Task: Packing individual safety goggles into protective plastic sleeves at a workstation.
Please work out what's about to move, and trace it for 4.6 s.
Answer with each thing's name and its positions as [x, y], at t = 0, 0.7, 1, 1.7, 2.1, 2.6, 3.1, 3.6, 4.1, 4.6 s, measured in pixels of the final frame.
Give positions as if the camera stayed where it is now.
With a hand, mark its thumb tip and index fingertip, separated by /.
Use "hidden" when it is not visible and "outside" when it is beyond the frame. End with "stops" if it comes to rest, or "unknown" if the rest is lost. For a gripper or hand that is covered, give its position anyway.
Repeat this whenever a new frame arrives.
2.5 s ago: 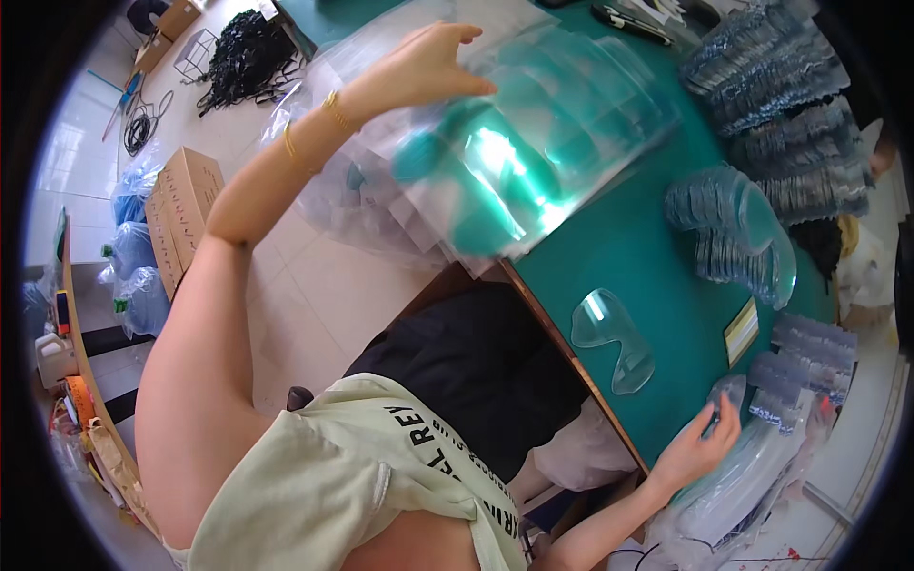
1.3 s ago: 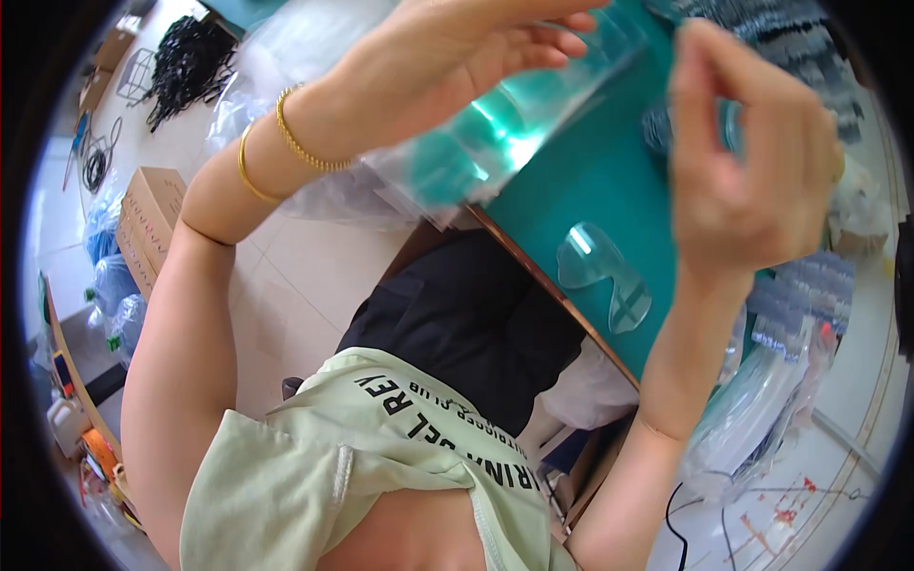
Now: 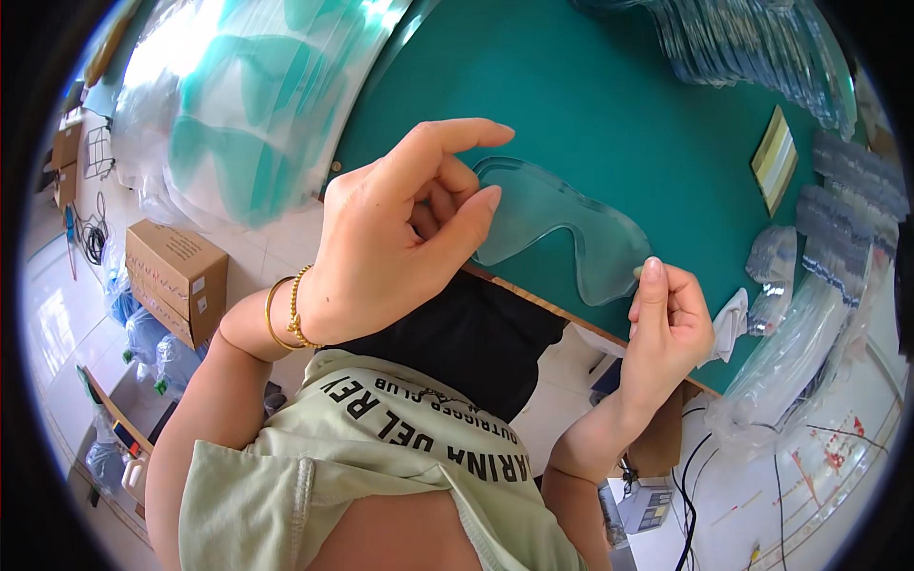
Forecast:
striped squeegee card: [774, 160] [774, 160] [774, 160] [784, 135] [661, 251] [677, 265] [656, 236] [653, 210] [659, 166] [510, 172]
right hand: [650, 258]/[640, 278] [652, 259]/[639, 271] [652, 257]/[639, 271] [756, 129]/[785, 156] [656, 243]/[682, 240] [685, 254]/[693, 241] [649, 222]/[662, 213] [657, 195]/[664, 184] [648, 150]/[659, 142] [508, 185]/[560, 172]

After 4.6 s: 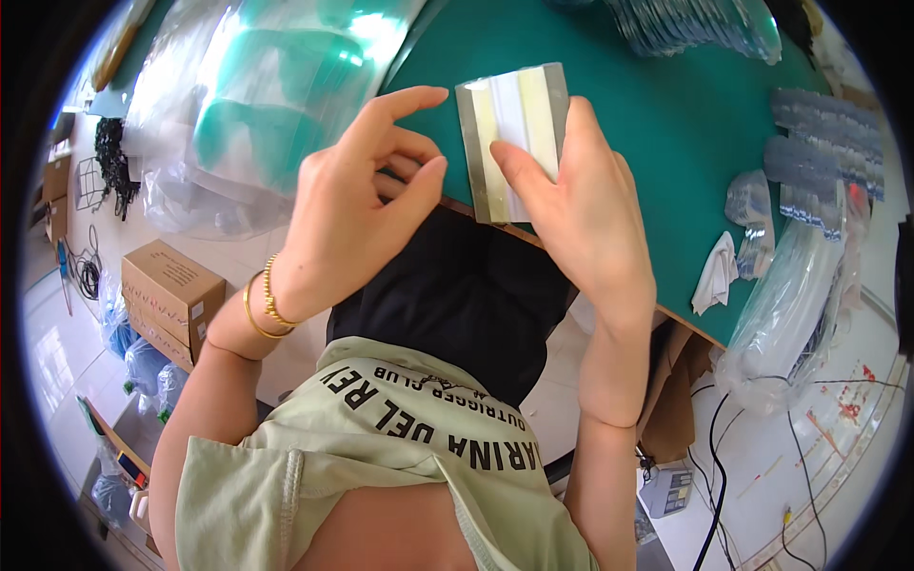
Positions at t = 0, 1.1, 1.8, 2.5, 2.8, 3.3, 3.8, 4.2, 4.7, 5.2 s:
clear goggle lens: hidden [757, 199] [576, 164] [567, 172] stops
striped squeegee card: [514, 143] [714, 122] stops
white wiping cloth: [715, 273] [715, 273] [708, 265] [487, 154] [621, 237] [646, 233] hidden hidden hidden hidden
clear plastic backing sheet: [286, 93] [286, 93] [286, 93] [286, 93] [286, 93] [286, 93] [326, 9] [266, 18] [245, 31] [169, 78]
left hand: [429, 164]/[434, 98] outside [510, 189]/[525, 117] [484, 204]/[505, 126] [488, 202]/[497, 126] [489, 220]/[493, 134] outside unknown
right hand: [514, 151]/[554, 142] [763, 230]/[779, 211] [716, 255]/[726, 243] [487, 168]/[499, 167] [617, 229]/[633, 236] [663, 226]/[668, 236] [709, 135]/[710, 116] unknown

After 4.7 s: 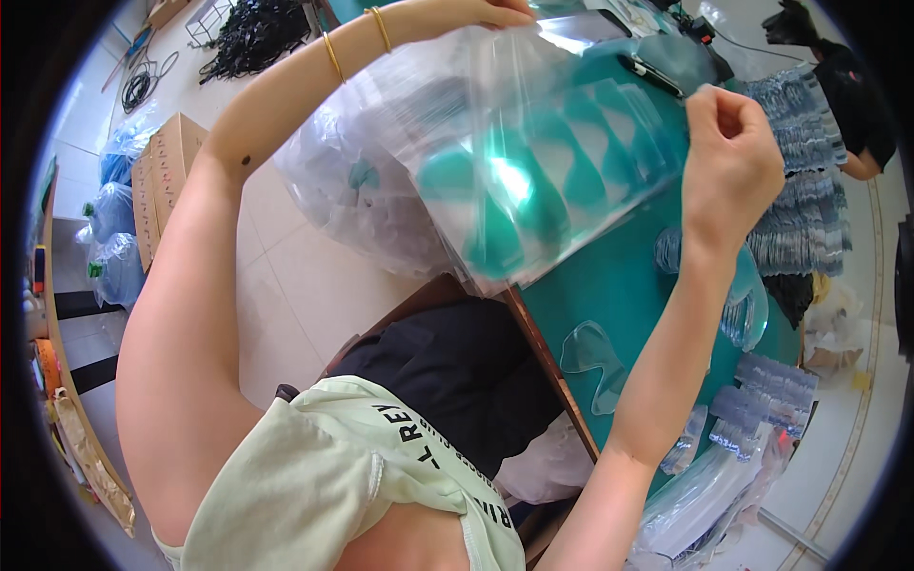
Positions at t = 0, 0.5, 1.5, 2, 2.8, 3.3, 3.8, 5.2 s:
green goggle-shaped film: [650, 60] [689, 161] [600, 370] [593, 361] [593, 361] [601, 359] stops
striped squeegee card: [694, 364] [694, 364] [694, 364] [694, 364] [694, 364] [702, 349] [645, 411] [639, 356]
left hand: [523, 25]/[525, 25] outside/[656, 32] [582, 347]/[589, 331] [578, 334]/[592, 312] [573, 331]/[591, 310] [576, 330]/[594, 310] [576, 331]/[593, 311] [560, 333]/[586, 306]
right hand: [692, 87]/[701, 95] [726, 157]/[738, 162] [634, 415]/[623, 418] [625, 406]/[614, 412] [629, 399]/[615, 419] [692, 345]/[716, 359] [641, 409]/[661, 410] [637, 353]/[640, 361]

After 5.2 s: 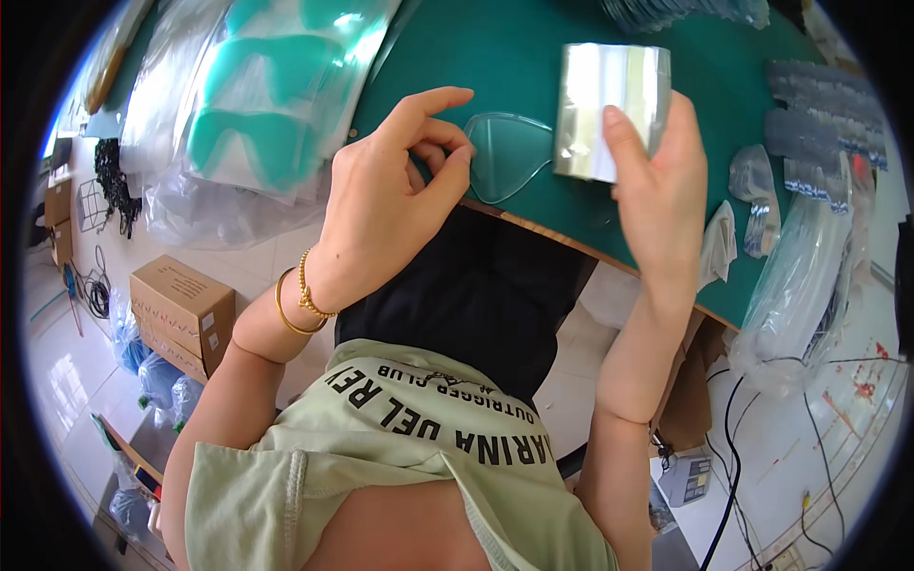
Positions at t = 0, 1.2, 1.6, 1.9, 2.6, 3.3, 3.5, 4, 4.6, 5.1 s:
clear goggle lens: [540, 146] [729, 72] outside outside stops
clear goggle lens: hidden [751, 180] [683, 158] [545, 139] stops
green goggle-shaped film: [540, 146] [729, 72] outside hidden hidden hidden hidden hidden hidden hidden
green goggle-shaped film: hidden hidden hidden hidden hidden hidden hidden [143, 201] [143, 201] [171, 222]
striped squeegee card: [611, 113] [699, 124] stops
white wiping cloth: [718, 243] [718, 243] [718, 243] [718, 243] [516, 107] [582, 147] [623, 162] [682, 207] [728, 248] [728, 248]
clear plastic backing sheet: hidden hidden hidden hidden hidden hidden hidden [137, 115] [150, 97] [120, 133]
plastic sheet of green films: [278, 79] [278, 79] [278, 79] [278, 79] [278, 79] [278, 79] [278, 79] [278, 79] [278, 79] [268, 39]
left hand: [456, 156]/[460, 100] [630, 12]/outside unknown
right hand: [595, 110]/[616, 118] [764, 203]/[777, 183] [701, 174]/[717, 142] [707, 197]/[724, 178] [539, 129]/[539, 116] [587, 159]/[601, 159] [621, 162]/[634, 168] [702, 182]/[705, 166] [265, 188]/[252, 113] [201, 173]/[218, 140]

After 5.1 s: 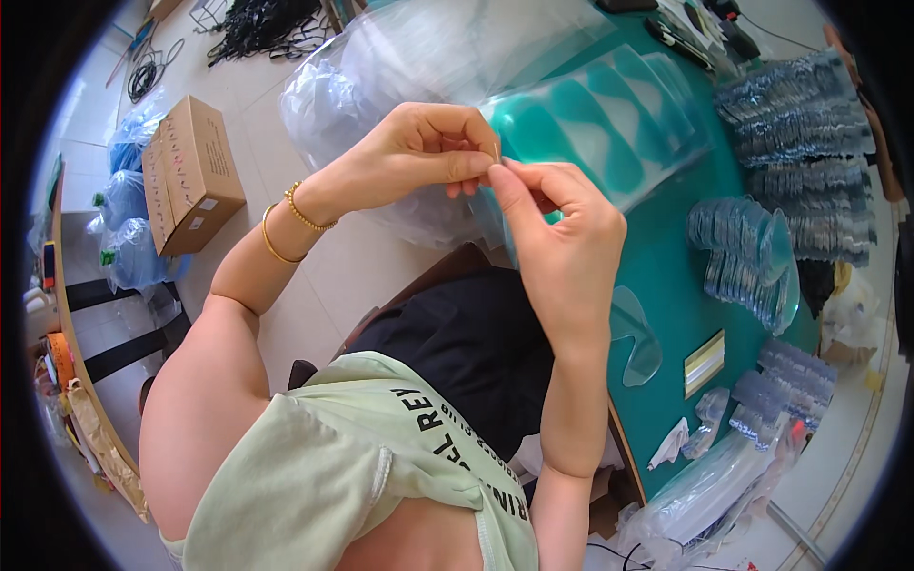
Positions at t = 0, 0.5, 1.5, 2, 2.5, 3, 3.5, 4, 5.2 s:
green goggle-shaped film: [496, 200] [751, 243] [652, 366] [626, 409] [618, 426] [643, 344] [648, 327] [648, 325] [656, 332]
plastic sheet of green films: [586, 143] [560, 147] [560, 169] stops
left hand: [488, 163]/[488, 171] [430, 128]/[424, 122] [612, 333]/[622, 328] [586, 373]/[598, 370] [582, 391]/[587, 386] [600, 321]/[620, 306] [600, 297]/[627, 266] [600, 297]/[626, 264] [607, 292]/[631, 267]
right hand: [495, 174]/[516, 166] [768, 293]/[751, 277] [660, 414]/[654, 413] [654, 430]/[641, 439] [640, 442]/[636, 452] [653, 406]/[648, 408] [647, 386]/[644, 393] [647, 384]/[642, 392] [699, 355]/[714, 359]

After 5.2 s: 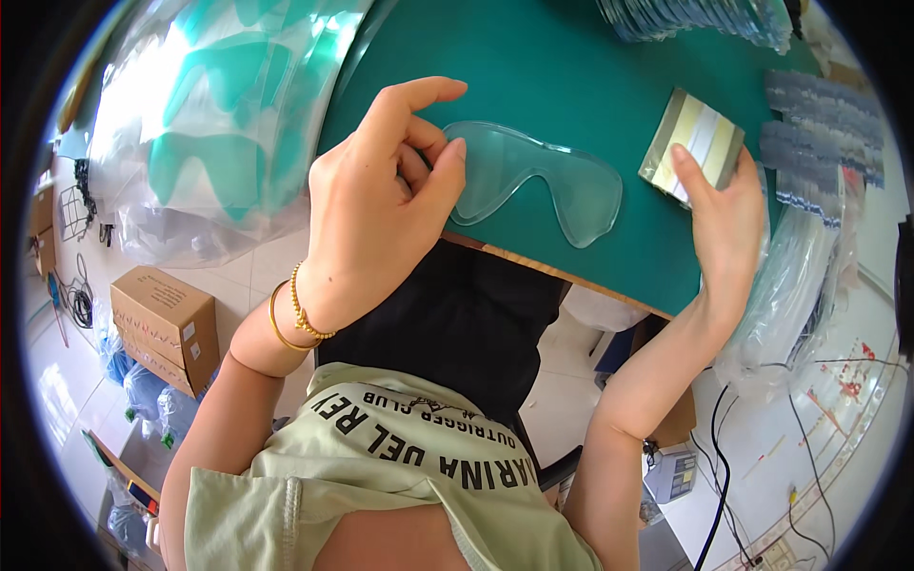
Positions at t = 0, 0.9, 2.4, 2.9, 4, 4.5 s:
clear goggle lens: [538, 163] [538, 163] [535, 166] [532, 187] [527, 176] [548, 170]
green goggle-shaped film: [538, 163] [541, 163] [548, 194] [520, 195] [523, 176] [545, 170]
striped squeegee card: [691, 148] [651, 203] [696, 242] [696, 242] [696, 242] [672, 231]
left hand: [445, 150]/[449, 91] [453, 150]/[453, 97] [478, 184]/[471, 83] [426, 223]/[348, 117] [429, 186]/[396, 95] [456, 149]/[439, 62]
right hand: [680, 139]/[711, 132] [652, 198]/[677, 178] [577, 225]/[634, 203] [579, 224]/[612, 186] [574, 233]/[631, 200] [662, 238]/[708, 235]

